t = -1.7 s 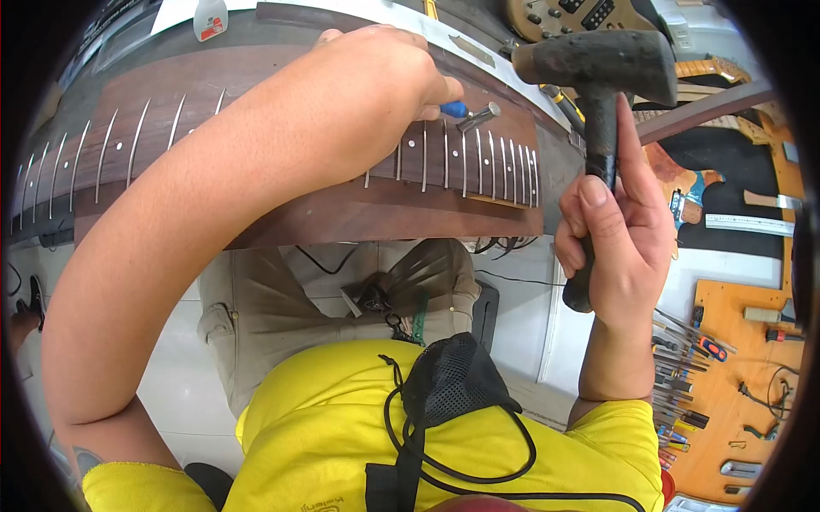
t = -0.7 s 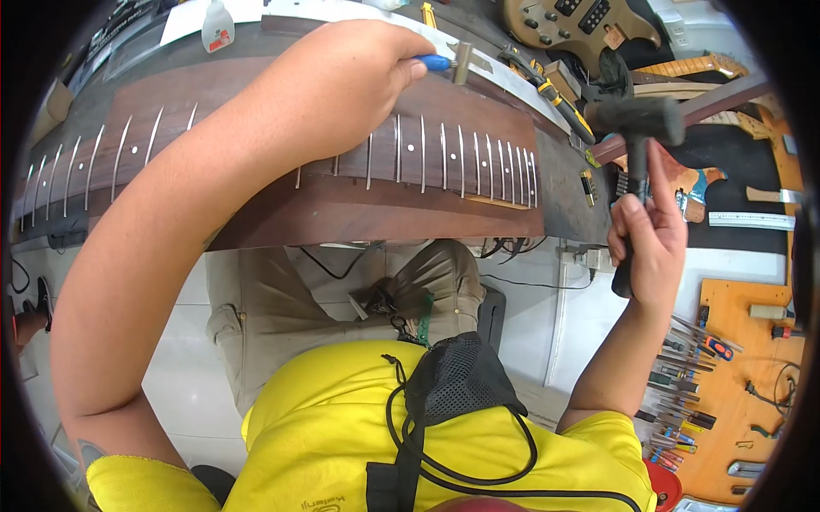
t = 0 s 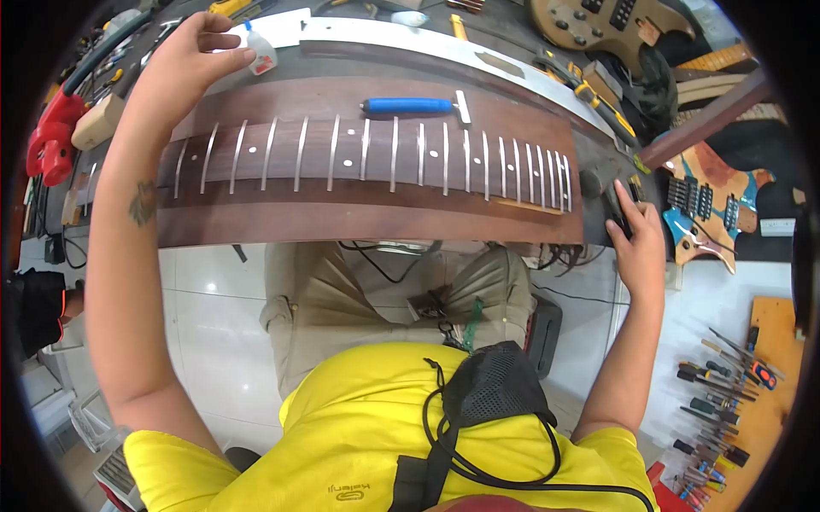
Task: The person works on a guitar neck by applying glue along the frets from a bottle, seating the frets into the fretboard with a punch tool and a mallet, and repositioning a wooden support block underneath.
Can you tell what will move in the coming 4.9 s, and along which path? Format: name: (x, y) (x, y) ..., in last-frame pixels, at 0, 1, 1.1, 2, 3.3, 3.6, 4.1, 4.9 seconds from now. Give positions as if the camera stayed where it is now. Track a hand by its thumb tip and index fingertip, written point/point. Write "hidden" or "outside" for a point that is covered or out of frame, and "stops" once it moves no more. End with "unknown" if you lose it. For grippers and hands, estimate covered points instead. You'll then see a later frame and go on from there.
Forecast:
glue bottle with blue tip: (258, 52) (417, 92) (417, 92) (420, 97) (407, 72) (405, 69) (407, 70) (385, 66)
left hand: (243, 46)/(228, 21) (419, 84)/(421, 66) (419, 87)/(422, 68) (429, 99)/(424, 74) (414, 67)/(410, 50) (407, 59)/(402, 43) (407, 65)/(403, 51) (378, 55)/(395, 41)

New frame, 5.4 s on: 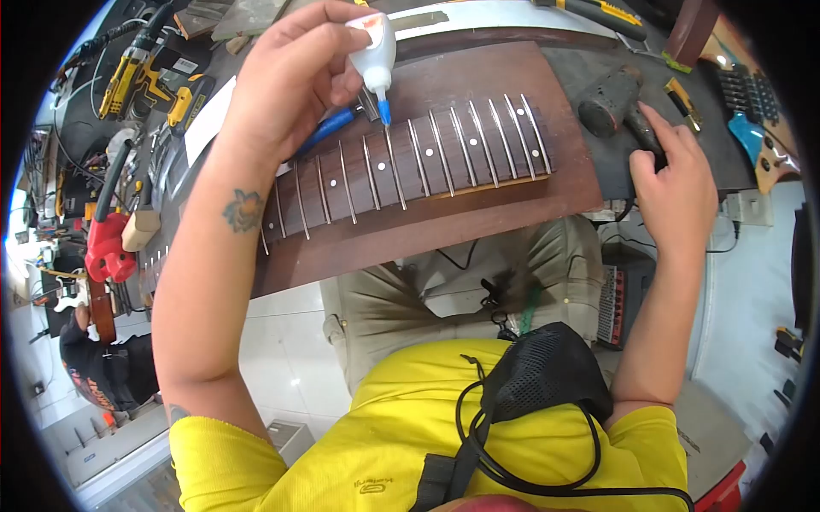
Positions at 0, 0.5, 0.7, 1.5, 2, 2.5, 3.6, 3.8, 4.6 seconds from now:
glue bottle with blue tip: (373, 54) (380, 66) (377, 68) (363, 49) (356, 35) (344, 29) (132, 231) (166, 205) (171, 208)
left hand: (355, 35)/(374, 22) (352, 54)/(375, 31) (351, 55)/(374, 30) (345, 35)/(356, 15) (333, 20)/(346, 4) (322, 15)/(334, 1) (141, 221)/(129, 210) (175, 201)/(163, 188) unknown

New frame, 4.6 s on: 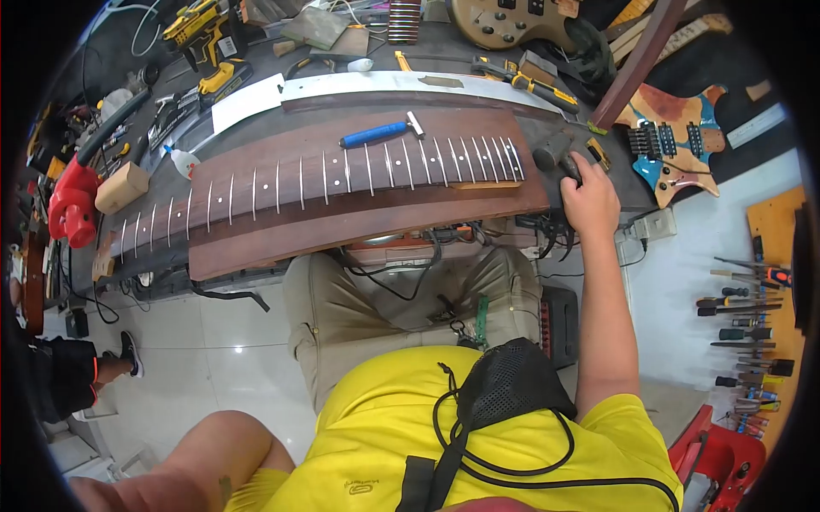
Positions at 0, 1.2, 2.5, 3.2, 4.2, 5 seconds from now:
black rubber mallet: (562, 161) (659, 177) (445, 64) (446, 40) (473, 50) (499, 188)
blue-handled fret punch: (382, 132) (381, 103) (378, 132) (377, 133) (368, 113) (367, 187)
right hand: (576, 176)/(577, 150) (655, 188)/(643, 179) (453, 99)/(456, 53) (448, 77)/(452, 30) (473, 77)/(481, 47) (503, 218)/(513, 166)

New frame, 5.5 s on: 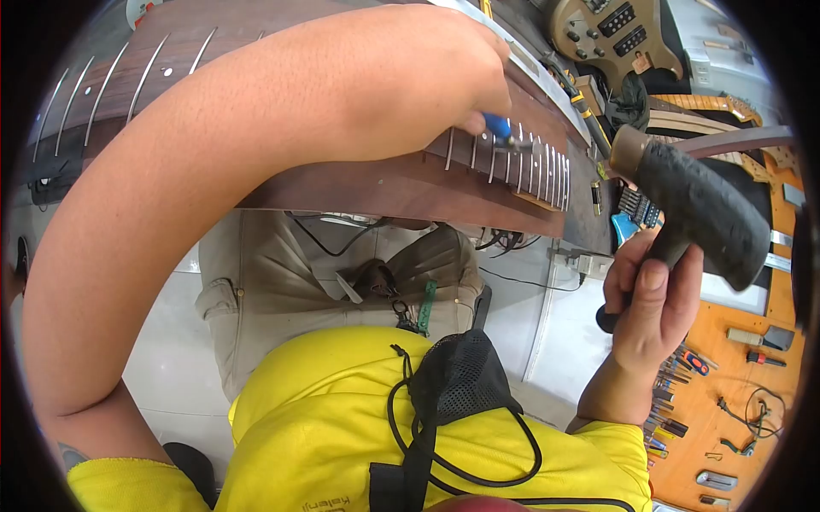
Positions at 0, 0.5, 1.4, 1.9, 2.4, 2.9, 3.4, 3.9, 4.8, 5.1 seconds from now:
black rubber mallet: (679, 228) (612, 94) (677, 73) (650, 67) (605, 74) (591, 80) (658, 110) (631, 102) (621, 130) (650, 139)
blue-handled fret punch: (500, 129) (499, 87) (502, 81) (502, 84) (503, 86) (489, 92) (510, 91) (503, 97) (505, 104) (502, 107)
left hand: (476, 130)/(479, 120) (463, 94)/(457, 90) (484, 83)/(460, 77) (486, 87)/(466, 78) (494, 91)/(475, 81) (482, 91)/(464, 78) (501, 99)/(491, 79) (493, 108)/(475, 93) (498, 106)/(492, 91) (479, 112)/(473, 100)
right hand: (660, 256)/(657, 206) (626, 128)/(612, 93) (688, 105)/(667, 64) (665, 103)/(649, 67) (626, 106)/(611, 73) (604, 118)/(583, 89) (666, 145)/(652, 104) (621, 147)/(625, 95) (641, 177)/(653, 126) (638, 189)/(642, 136)

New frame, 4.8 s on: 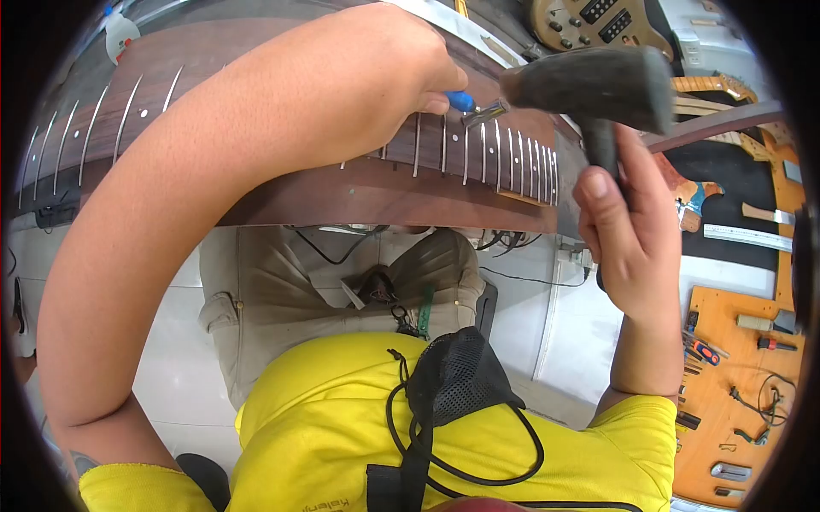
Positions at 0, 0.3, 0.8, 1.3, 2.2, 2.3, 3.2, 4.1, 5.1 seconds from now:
black rubber mallet: (596, 115) (623, 119) (607, 131) (609, 146) (585, 173) (620, 183) (588, 131) (601, 85) (617, 195)
blue-handled fret punch: (463, 102) (463, 106) (462, 112) (460, 120) (459, 138) (461, 140) (457, 124) (448, 89) (369, 39)
left hand: (452, 105)/(451, 91) (435, 114)/(434, 102) (444, 126)/(439, 112) (444, 123)/(448, 109) (426, 119)/(455, 101) (427, 126)/(458, 108) (433, 112)/(461, 94) (419, 84)/(432, 62) unknown
right hand: (621, 163)/(632, 107) (618, 176)/(621, 119) (613, 185)/(620, 125) (585, 205)/(586, 143) (587, 229)/(589, 186) (600, 239)/(601, 192) (602, 187)/(608, 118) (602, 121)/(605, 64) (614, 198)/(625, 182)

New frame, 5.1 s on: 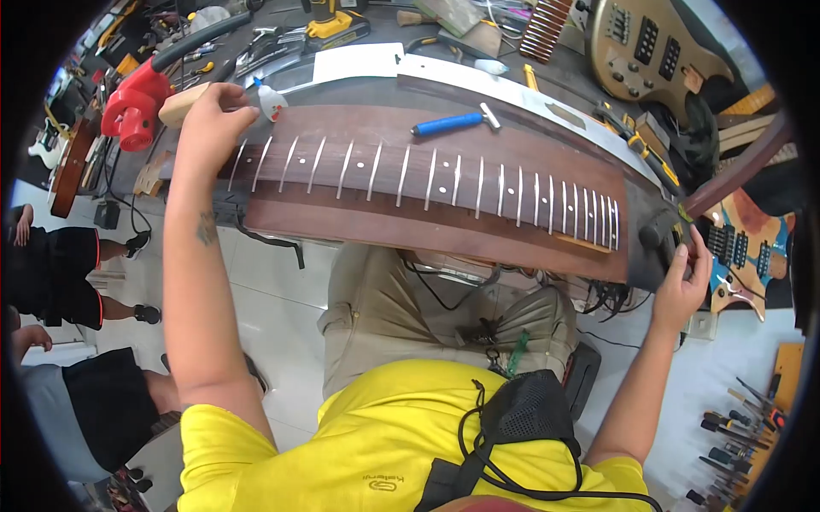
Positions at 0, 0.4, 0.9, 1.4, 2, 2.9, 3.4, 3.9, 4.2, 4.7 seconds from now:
black rubber mallet: (666, 233) (666, 258) stops
glue bottle with blue tip: (272, 102) (322, 55) (451, 111) (466, 131) (468, 130) (466, 112) (464, 104) (461, 104) (463, 109) (465, 129)
left hand: (250, 107)/(238, 91) (309, 50)/(321, 38) (451, 103)/(461, 80) (466, 131)/(474, 92) (467, 128)/(475, 91) (471, 109)/(472, 77) (467, 102)/(467, 74) (461, 99)/(459, 67) (463, 104)/(462, 72) (467, 126)/(471, 91)
right hand: (680, 242)/(691, 224) (660, 219)/(658, 199) (660, 226)/(643, 207) (656, 221)/(640, 206) stops

